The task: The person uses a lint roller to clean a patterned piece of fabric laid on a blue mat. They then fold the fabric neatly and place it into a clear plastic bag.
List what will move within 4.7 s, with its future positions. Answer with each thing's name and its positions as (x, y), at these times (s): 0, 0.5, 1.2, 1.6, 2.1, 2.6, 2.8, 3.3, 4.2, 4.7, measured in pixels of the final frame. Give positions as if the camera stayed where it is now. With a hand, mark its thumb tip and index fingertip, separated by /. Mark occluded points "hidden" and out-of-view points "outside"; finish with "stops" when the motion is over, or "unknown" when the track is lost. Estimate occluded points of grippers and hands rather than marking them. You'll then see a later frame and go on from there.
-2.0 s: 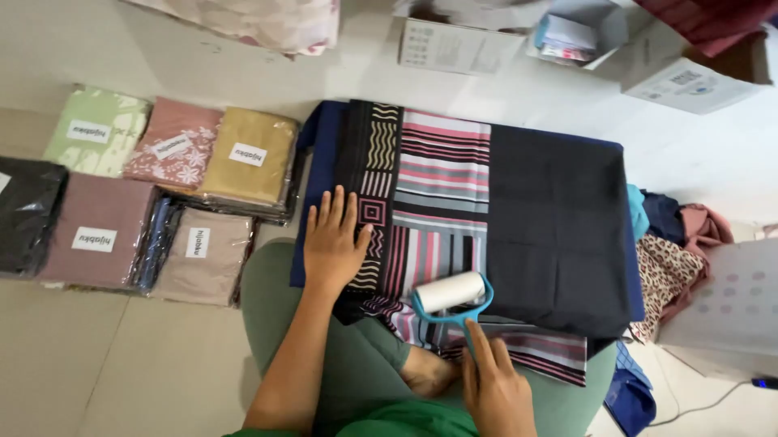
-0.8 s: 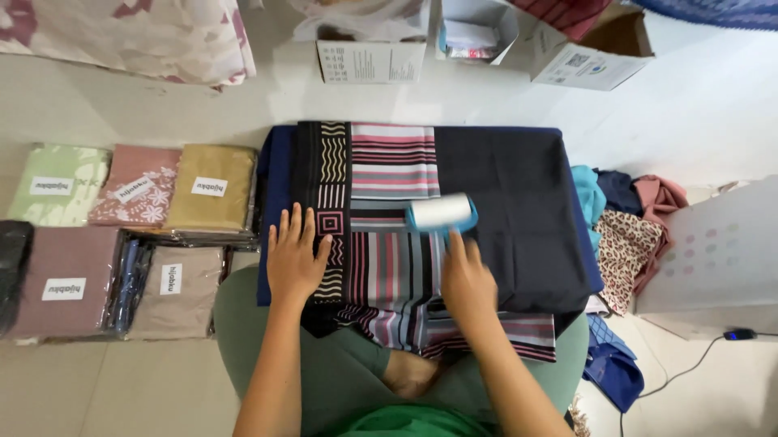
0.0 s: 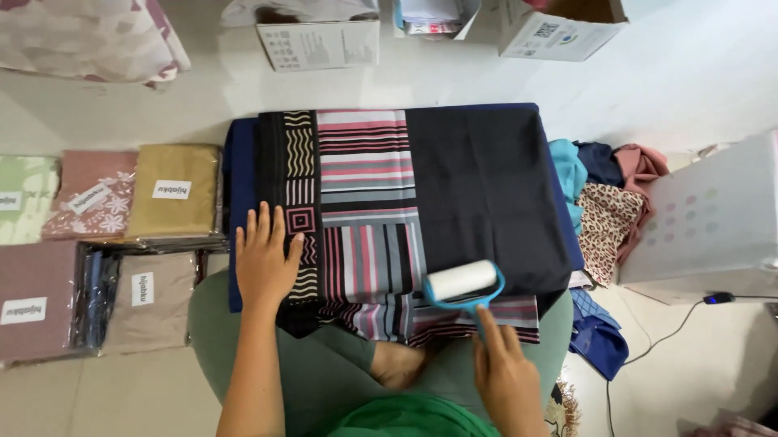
blue lint roller: (467, 291) (438, 113) (496, 234) (465, 116) (540, 277) (508, 113) (522, 169) (557, 226) (637, 56) (591, 25)
left hand: (302, 237)/(280, 209) (301, 236)/(278, 209) (299, 238)/(277, 212) (300, 237)/(278, 210) (295, 240)/(273, 214) (298, 240)/(276, 213) (294, 239)/(272, 212) (294, 240)/(272, 212) (296, 235)/(273, 210) (258, 229)/(251, 204)
right hand: (477, 343)/(477, 310) (440, 141)/(445, 119) (511, 271)/(510, 245) (472, 142)/(477, 122) (551, 319)/(555, 294) (512, 135)/(519, 115) (527, 200)/(533, 180) (567, 261)/(574, 237) (683, 116)/(684, 72) (719, 17)/(651, 11)

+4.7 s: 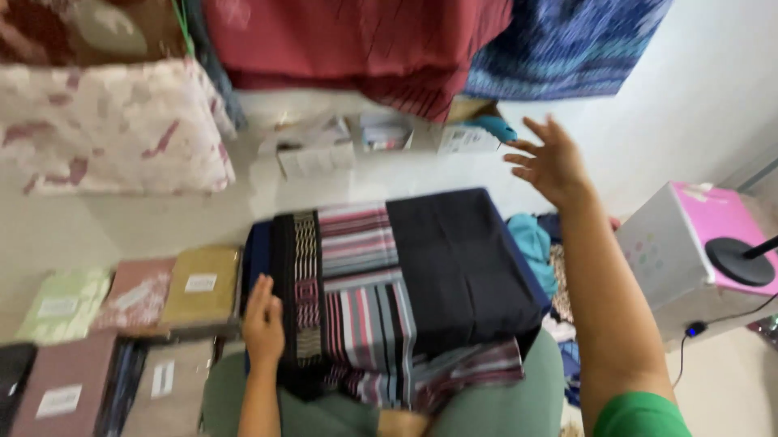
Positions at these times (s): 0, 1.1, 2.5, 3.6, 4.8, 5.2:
blue lint roller: (489, 125) (489, 125) (489, 125) (489, 125) (496, 149) (437, 259)
left hand: (273, 300)/(269, 281) (282, 382)/(270, 395) (271, 231)/(266, 231) (286, 326)/(282, 311) (298, 296)/(291, 282) (308, 300)/(298, 285)
right hand: (550, 116)/(521, 119) (532, 338)/(527, 334) (494, 200)/(492, 199) (522, 311)/(532, 324) (514, 187)/(517, 166) (450, 286)/(447, 266)

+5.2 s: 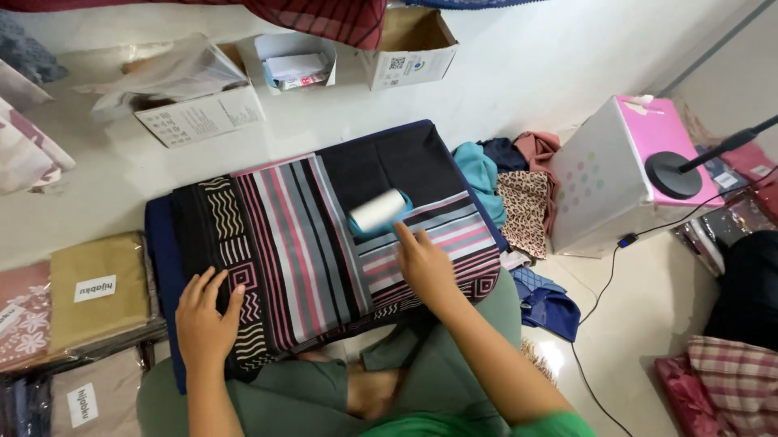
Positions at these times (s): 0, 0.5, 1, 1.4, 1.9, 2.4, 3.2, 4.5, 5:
blue lint roller: (384, 218) (368, 201) (413, 213) (388, 168) (467, 234) (425, 160) (435, 132) (378, 259) (313, 217)
right hand: (401, 247)/(396, 226) (393, 234)/(378, 205) (427, 245)/(422, 220) (398, 195)/(395, 172) (479, 266)/(477, 242) (434, 184)/(434, 162) (443, 157)/(444, 137) (389, 298)/(382, 271) (325, 243)/(312, 220)

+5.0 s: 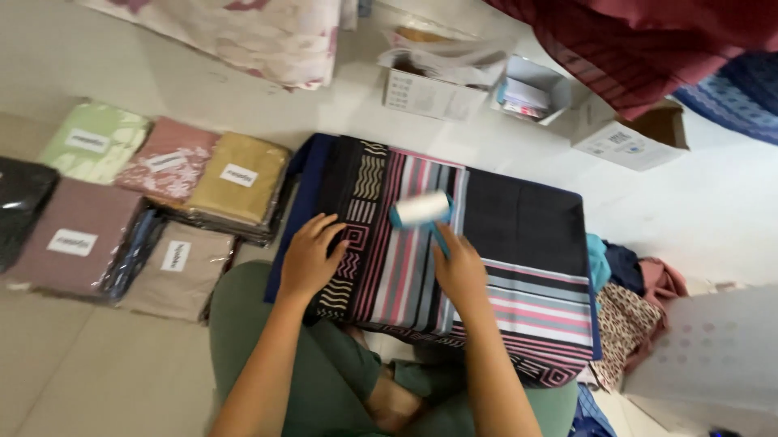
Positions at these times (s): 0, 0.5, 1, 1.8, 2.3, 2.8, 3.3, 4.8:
blue lint roller: (424, 217) (431, 256) (409, 238) (472, 335) (338, 235) (535, 360) (528, 195) (595, 342)
left hand: (347, 241)/(345, 224) (345, 241)/(342, 224) (347, 239)/(343, 222) (307, 236)/(307, 195) (264, 235)/(291, 198) (346, 250)/(340, 223) (351, 251)/(344, 222) (342, 249)/(335, 222)
right hand: (437, 248)/(438, 222) (440, 296)/(445, 271) (426, 266)/(422, 244) (494, 374)/(491, 342) (363, 261)/(351, 234) (559, 401)/(556, 364) (524, 219)/(533, 200) (592, 385)/(607, 360)

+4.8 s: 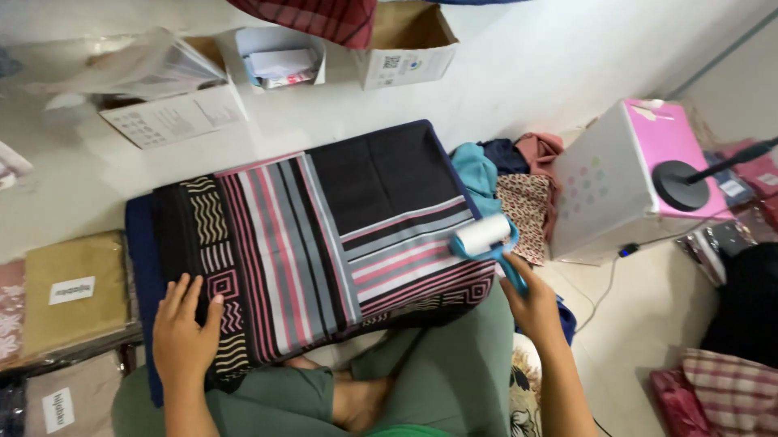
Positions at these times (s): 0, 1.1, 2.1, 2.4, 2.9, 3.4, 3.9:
blue lint roller: (489, 244) (436, 49) stops
black scarf with pink and grey stripes: (331, 249) (335, 250) (340, 249) (343, 252) (345, 267) (320, 205) (326, 199)
left hand: (219, 300)/(198, 278) (135, 328)/(141, 317) (213, 395)/(205, 404) (207, 394)/(196, 400) (205, 408)/(204, 381) (149, 300)/(123, 249) (160, 310)/(143, 255)
right hand: (502, 282)/(504, 254) (479, 142)/(468, 121) (498, 266)/(497, 267) (503, 272)/(505, 257) (510, 285)/(503, 276) (485, 179)/(484, 136) (486, 206)/(475, 161)

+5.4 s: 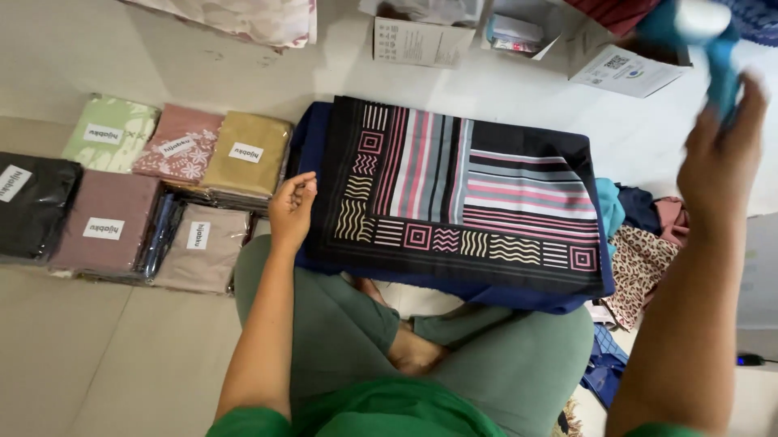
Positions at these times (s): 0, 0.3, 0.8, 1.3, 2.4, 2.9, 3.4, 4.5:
blue lint roller: (709, 46) (471, 237) (370, 204) (609, 266) (601, 271) (674, 126) (650, 65) (635, 68)
black scarf with pink and grey stripes: (459, 200) (459, 200) (456, 199) (452, 199) (449, 200) (456, 205) (457, 207) (450, 184)
left hand: (311, 184)/(314, 175) (308, 185)/(315, 176) (320, 195)/(330, 170) (348, 208)/(339, 182) (349, 207)/(339, 180) (351, 206)/(342, 182) (348, 203)/(337, 178) (326, 198)/(324, 197)
right hand: (714, 112)/(739, 77) (514, 257)/(502, 235) (404, 215)/(390, 195) (671, 282)/(641, 257) (670, 301)/(640, 268) (713, 189)/(731, 153) (726, 77)/(702, 68) (586, 228)/(589, 223)

